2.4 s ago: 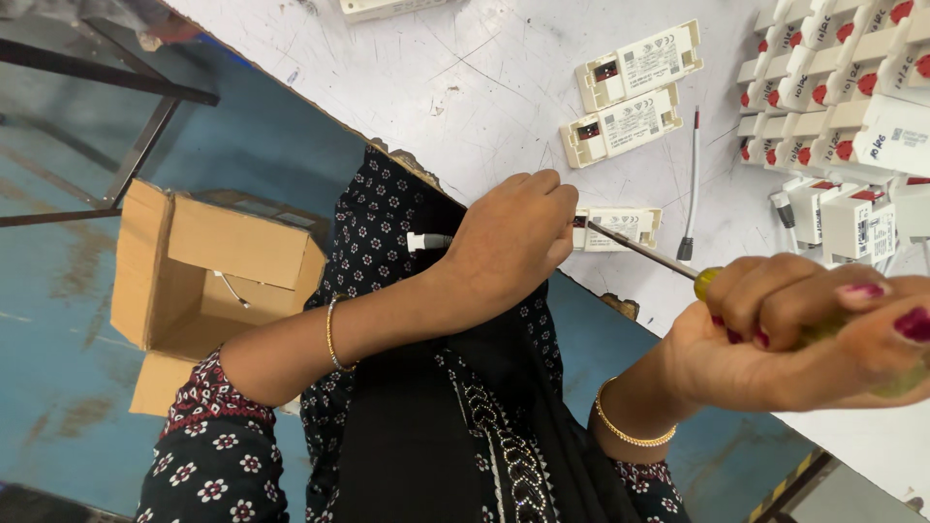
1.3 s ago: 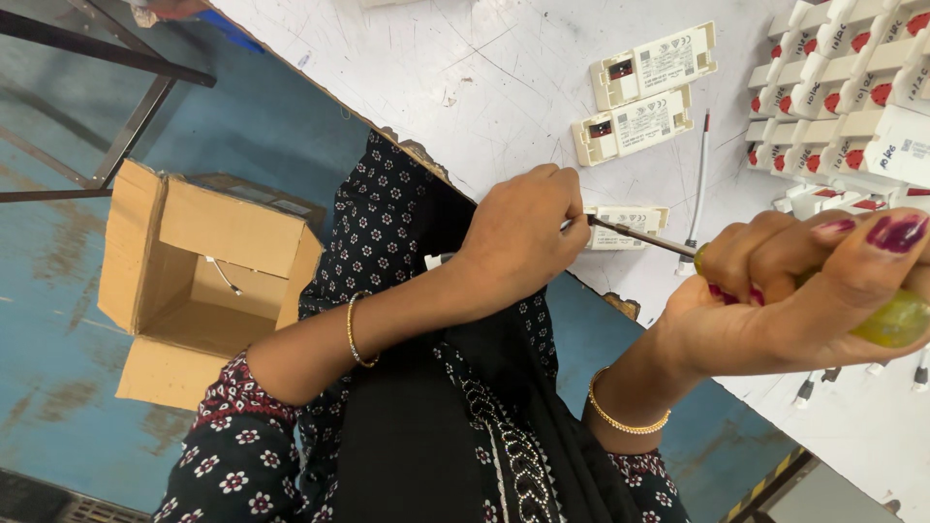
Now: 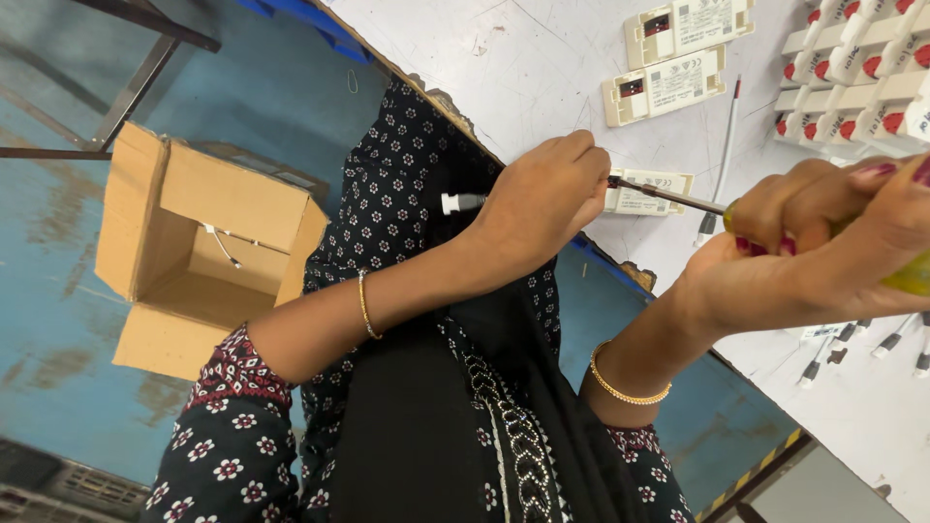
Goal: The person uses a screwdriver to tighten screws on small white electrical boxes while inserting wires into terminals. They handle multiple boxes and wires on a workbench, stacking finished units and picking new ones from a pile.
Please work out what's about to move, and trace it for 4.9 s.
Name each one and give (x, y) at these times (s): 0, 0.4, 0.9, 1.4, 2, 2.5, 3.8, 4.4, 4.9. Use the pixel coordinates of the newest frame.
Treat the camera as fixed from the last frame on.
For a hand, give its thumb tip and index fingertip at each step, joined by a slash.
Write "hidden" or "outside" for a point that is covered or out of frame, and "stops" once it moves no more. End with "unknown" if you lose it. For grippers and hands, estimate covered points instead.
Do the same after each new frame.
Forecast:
screwdriver with yellow-green handle: (734, 216) (738, 210) (772, 260) (637, 325) (658, 281) (644, 239) (734, 258) (744, 261) (745, 256)
small white electrical box: (645, 193) (643, 194) (641, 187) (592, 282) (615, 241) (610, 214) (640, 211) stops
short white wire with connector: (474, 202) (468, 221) (459, 213) (478, 257) (505, 210) (528, 184) (528, 180) (532, 193) (530, 210)
left hand: (600, 190)/(591, 182) (600, 189)/(592, 179) (596, 182)/(591, 168) (547, 289)/(549, 267) (575, 239)/(580, 219) (593, 211)/(596, 196) (597, 197)/(597, 181) (608, 202)/(601, 183) (596, 201)/(599, 186)
right hand: (921, 171)/(855, 197) (920, 162)/(849, 195) outside/(921, 226) (583, 301)/(618, 245) (609, 260)/(637, 206) (604, 217)/(612, 207) (868, 249)/(868, 243) (805, 234)/(814, 217) (812, 213)/(820, 200)

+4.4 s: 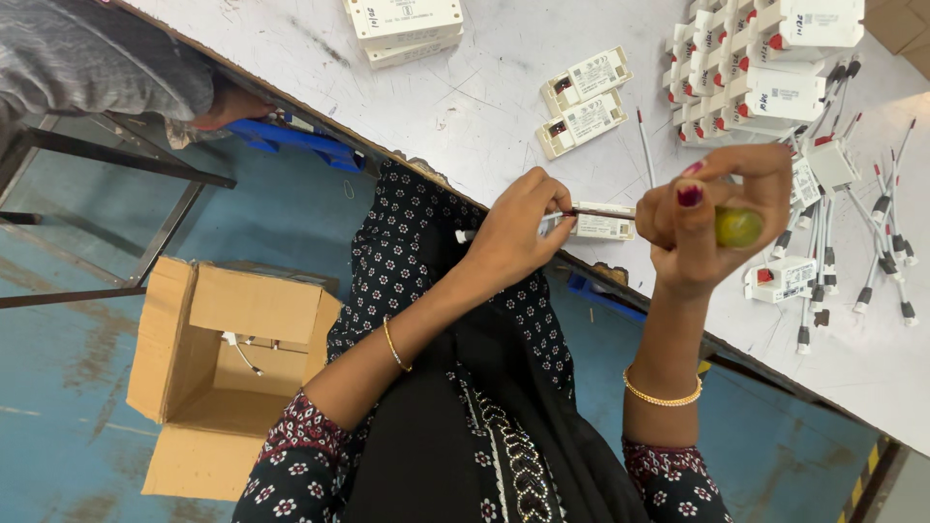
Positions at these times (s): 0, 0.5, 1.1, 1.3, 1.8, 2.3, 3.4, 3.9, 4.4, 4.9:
screwdriver with yellow-green handle: (668, 222) (663, 215) (665, 211) (650, 207) (626, 206) (638, 205) (654, 200) (654, 198) (667, 195) (700, 256)
short white wire with connector: (509, 228) (510, 241) (470, 248) (467, 246) (465, 256) (459, 252) hidden hidden hidden (456, 227)
right hand: (697, 188)/(706, 179) (689, 169)/(698, 163) (680, 170)/(712, 160) (676, 171)/(692, 184) (653, 178)/(641, 176) (687, 194)/(660, 190) (734, 219)/(702, 226) (728, 214)/(704, 227) (719, 192)/(709, 216) (766, 197)/(768, 198)

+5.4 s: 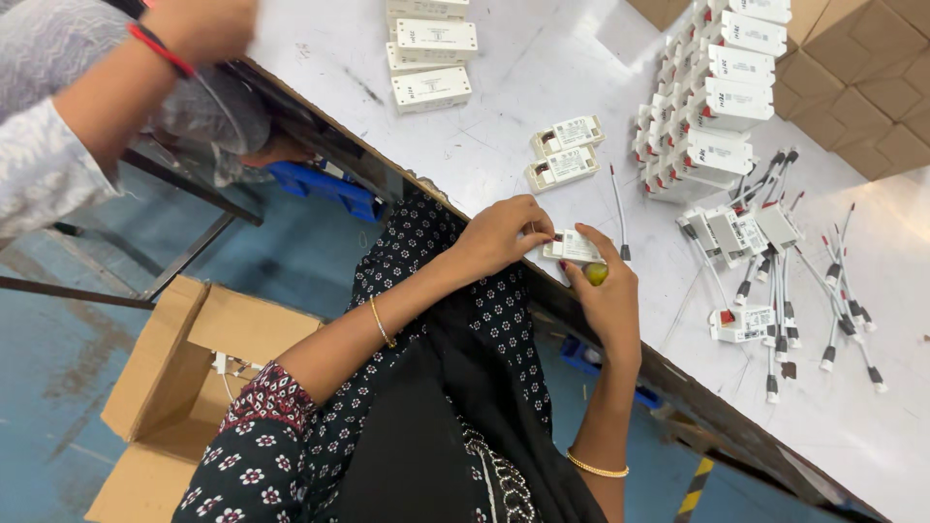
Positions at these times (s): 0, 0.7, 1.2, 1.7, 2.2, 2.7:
screwdriver with yellow-green handle: (594, 273) (584, 270) (577, 270) (653, 245) (629, 224) (639, 224)
right hand: (563, 266)/(577, 226) (557, 257)/(560, 242) (555, 250)/(559, 255) (745, 220)/(731, 235) (662, 187)/(660, 201) (686, 179)/(681, 205)

